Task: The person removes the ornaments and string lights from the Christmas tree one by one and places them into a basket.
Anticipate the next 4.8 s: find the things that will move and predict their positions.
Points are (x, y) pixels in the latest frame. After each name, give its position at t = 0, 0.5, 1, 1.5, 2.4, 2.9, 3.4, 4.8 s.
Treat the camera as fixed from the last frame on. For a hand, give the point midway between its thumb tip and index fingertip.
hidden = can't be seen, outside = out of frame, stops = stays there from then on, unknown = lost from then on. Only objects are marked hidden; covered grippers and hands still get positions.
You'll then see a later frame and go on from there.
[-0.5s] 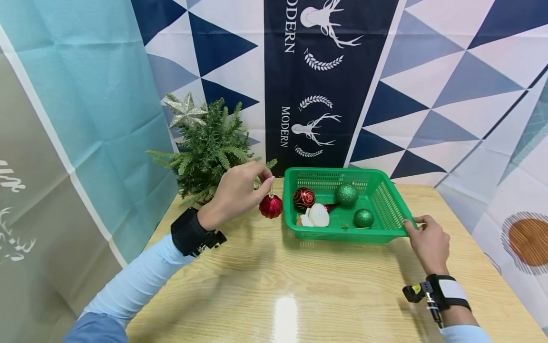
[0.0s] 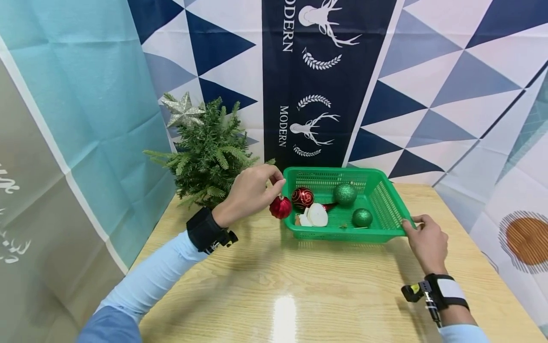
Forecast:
red ribbed bauble: (281, 207) (288, 204) (295, 206) (299, 203) (299, 215) stops
silver star tree topper: (184, 111) (184, 111) (184, 111) (184, 111) (184, 111) (185, 110) (185, 110) (178, 97)
left hand: (292, 183) (300, 182) (307, 183) (306, 185) (216, 122) (174, 102) (179, 106) (166, 89)

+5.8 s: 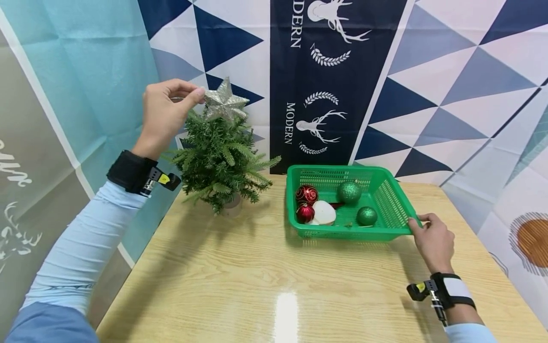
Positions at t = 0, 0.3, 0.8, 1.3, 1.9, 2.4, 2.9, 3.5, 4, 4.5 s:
silver star tree topper: (224, 102) (240, 115) (261, 136) (280, 154) (292, 177) (301, 186) (306, 192) (312, 197) (318, 200) hidden
left hand: (212, 91) (230, 103) (253, 122) (274, 141) (290, 163) (302, 175) (308, 180) (316, 186) (323, 190) unknown

